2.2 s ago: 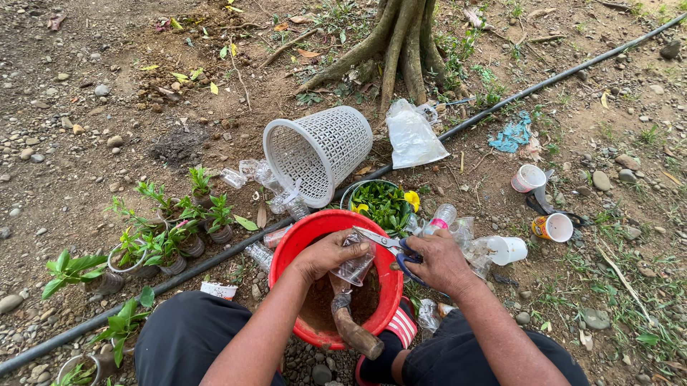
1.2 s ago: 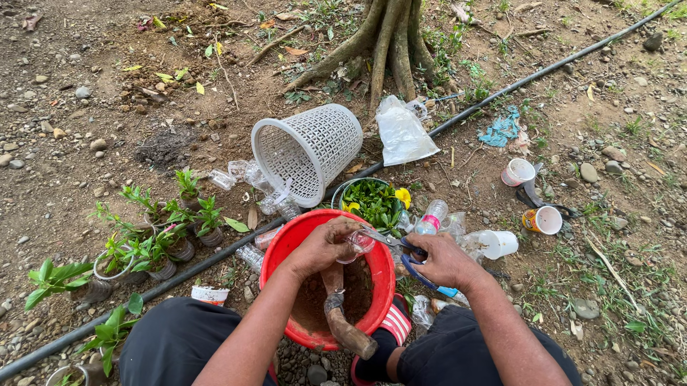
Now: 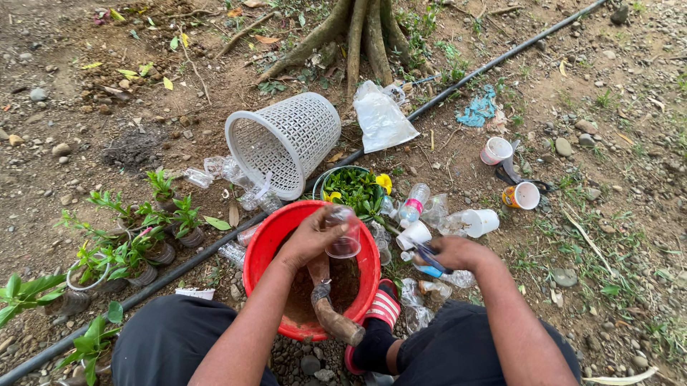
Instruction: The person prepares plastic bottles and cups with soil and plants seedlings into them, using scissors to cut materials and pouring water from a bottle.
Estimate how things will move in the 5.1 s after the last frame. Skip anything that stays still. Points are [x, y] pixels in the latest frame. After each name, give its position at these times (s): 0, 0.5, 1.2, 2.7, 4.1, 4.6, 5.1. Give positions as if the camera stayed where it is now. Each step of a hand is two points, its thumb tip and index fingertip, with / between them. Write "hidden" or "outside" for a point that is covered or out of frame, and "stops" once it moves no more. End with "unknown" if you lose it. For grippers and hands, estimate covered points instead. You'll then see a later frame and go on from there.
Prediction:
clear plastic cup: [342, 232] [341, 230] [334, 231] [276, 228] [289, 235] [288, 235] [294, 224]
blue-handled scissors: [416, 249] [398, 269] hidden hidden hidden hidden hidden
wooden-handled trowel: [322, 297] [322, 297] [322, 297] [348, 243] [342, 289] [356, 302] [365, 251]
left hand: [346, 228]/[347, 212] [334, 223]/[329, 209] [314, 207]/[336, 223] [246, 222]/[266, 231] [261, 222]/[276, 233] [259, 223]/[277, 231] [270, 207]/[281, 220]
right hand: [412, 259]/[427, 258] [401, 281]/[418, 292] [333, 262]/[331, 233] [357, 247]/[362, 230] [356, 296]/[357, 274] [370, 312]/[365, 291] [374, 254]/[383, 245]

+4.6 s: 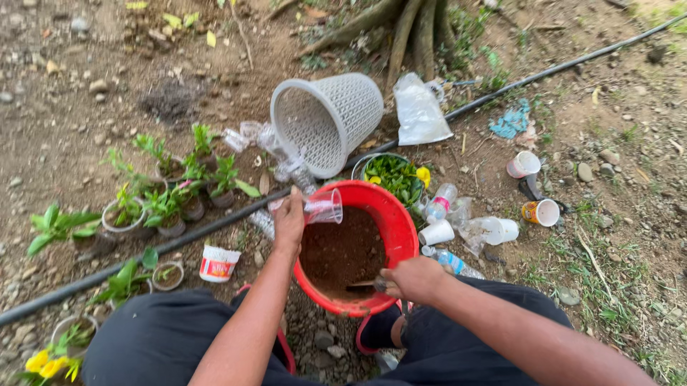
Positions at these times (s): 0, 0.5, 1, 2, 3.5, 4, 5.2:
clear plastic cup: [323, 207] [337, 197] [340, 274] [346, 271] stops
wooden-handled trowel: [381, 284] [399, 237] [371, 263] stops
water bottle with blue label: hidden hidden [403, 232] [403, 232] [354, 253] [344, 250] [328, 218]
left hand: [295, 190]/[309, 202] [315, 176]/[319, 191] [346, 244]/[334, 249] [343, 244]/[342, 238] [348, 291]/[364, 243] [343, 285]/[345, 244] [310, 220]/[328, 203]
right hand: [392, 296]/[388, 276] [407, 242]/[413, 236] [415, 214]/[412, 208] [409, 211]/[416, 202] [398, 246]/[375, 221] [374, 238]/[376, 224] [376, 213]/[368, 205]

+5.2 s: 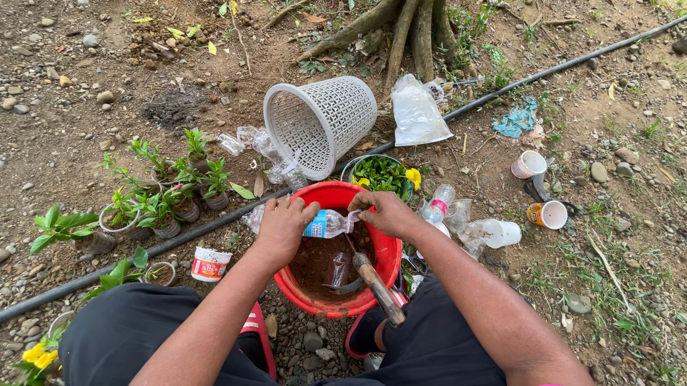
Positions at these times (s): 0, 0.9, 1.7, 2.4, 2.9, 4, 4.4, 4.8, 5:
clear plastic cup: [339, 270] [339, 270] [339, 270] [339, 270] [339, 270] [323, 253] [318, 247] [316, 241] [313, 237]
wooden-handled trowel: [362, 264] [362, 264] [362, 264] [362, 264] [362, 264] [362, 264] [362, 264] [355, 269] [368, 250]
water bottle with blue label: [311, 223] [271, 221] [248, 244] [360, 221] [417, 217] [420, 219] [405, 239] stops
left hand: [295, 225]/[312, 209] [256, 221]/[269, 205] [235, 261]/[248, 226] [355, 244]/[362, 210] [408, 240]/[414, 198] [339, 283]/[326, 256] [314, 234]/[312, 237] [301, 221]/[312, 227] [297, 216]/[310, 222]
right hand: [360, 216]/[352, 209] [314, 215]/[311, 207] [295, 233]/[290, 226] [393, 213]/[389, 204] [440, 207]/[439, 208] [428, 226]/[438, 227] [400, 211]/[400, 207] [361, 287]/[359, 250] [378, 250]/[379, 235]

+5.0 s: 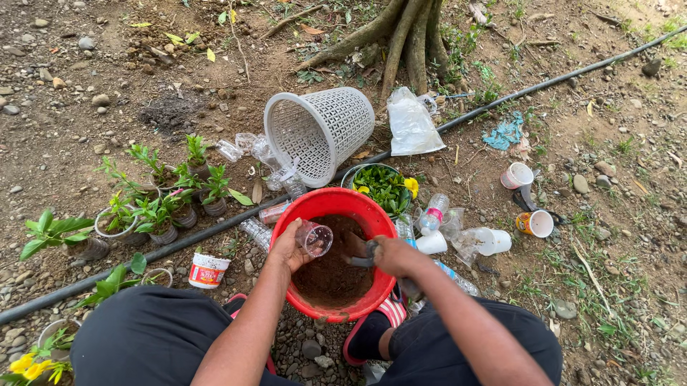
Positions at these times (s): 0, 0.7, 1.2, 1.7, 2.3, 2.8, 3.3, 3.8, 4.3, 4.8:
clear plastic cup: [313, 238] [317, 237] [318, 243] [321, 243] [326, 240] [326, 240] [330, 240] [317, 226] [314, 223] [316, 228]
wooden-handled trowel: [371, 250] [361, 241] [361, 241] [361, 241] [361, 241] [361, 241] [361, 241] [361, 241] [356, 249] [369, 247]
left hand: [298, 218]/[310, 225] [301, 222]/[315, 227] [302, 228]/[314, 234] [304, 230]/[315, 235] [308, 229]/[319, 231] [315, 228]/[328, 229] [351, 257]/[346, 224] [335, 237]/[322, 219] [332, 234]/[317, 219] [333, 238]/[322, 222]
right hand: [377, 252]/[378, 237] [351, 257]/[348, 251] [324, 278]/[324, 251] [328, 305]/[327, 286] [346, 233]/[346, 223] [332, 252]/[334, 234] [332, 232]/[334, 226] [344, 244]/[356, 230] [375, 256]/[378, 252] [339, 263]/[338, 254]

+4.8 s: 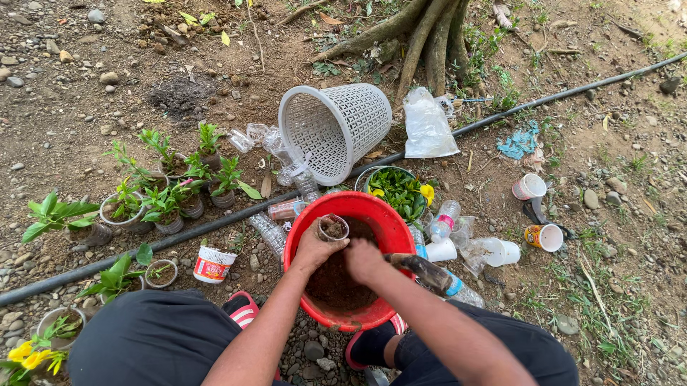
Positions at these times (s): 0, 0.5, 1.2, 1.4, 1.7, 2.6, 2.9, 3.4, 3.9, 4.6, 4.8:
left hand: [347, 240]/[336, 222] [351, 243]/[340, 223] [346, 245]/[334, 224] [350, 249]/[339, 226] [353, 246]/[345, 224] [359, 253]/[353, 224] [352, 248]/[342, 222] [347, 246]/[343, 220] [354, 250]/[343, 222] [352, 247]/[348, 223] [352, 246]/[349, 223]
right hand: [350, 265]/[349, 255] [315, 292]/[317, 264] [359, 244]/[357, 239] [364, 224]/[364, 216] [349, 240]/[346, 229] [353, 232]/[353, 219] [345, 236]/[351, 221] [336, 249]/[337, 232] [356, 229]/[352, 224] [343, 248]/[340, 237] [343, 247]/[339, 239]

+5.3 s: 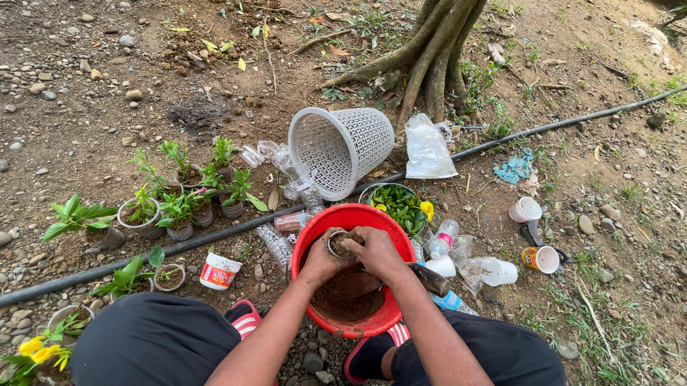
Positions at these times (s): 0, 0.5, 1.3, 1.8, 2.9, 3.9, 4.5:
clear plastic cup: [341, 244] [342, 242] [347, 241] [360, 237] [376, 228] [388, 238] [376, 228]
leafy plant cutting: hidden hidden hidden hidden [414, 203] [422, 189] [429, 158]
left hand: [358, 258]/[349, 234] [358, 257]/[351, 232] [364, 256]/[353, 229] [377, 253]/[367, 226] [393, 242]/[381, 215] [400, 260]/[395, 221] [391, 250]/[384, 213]
right hand: [345, 243]/[347, 241] [346, 250]/[340, 239] [364, 236]/[362, 230] [368, 234]/[371, 221] [415, 202]/[416, 200] [443, 170]/[440, 170] [424, 177]/[417, 180]

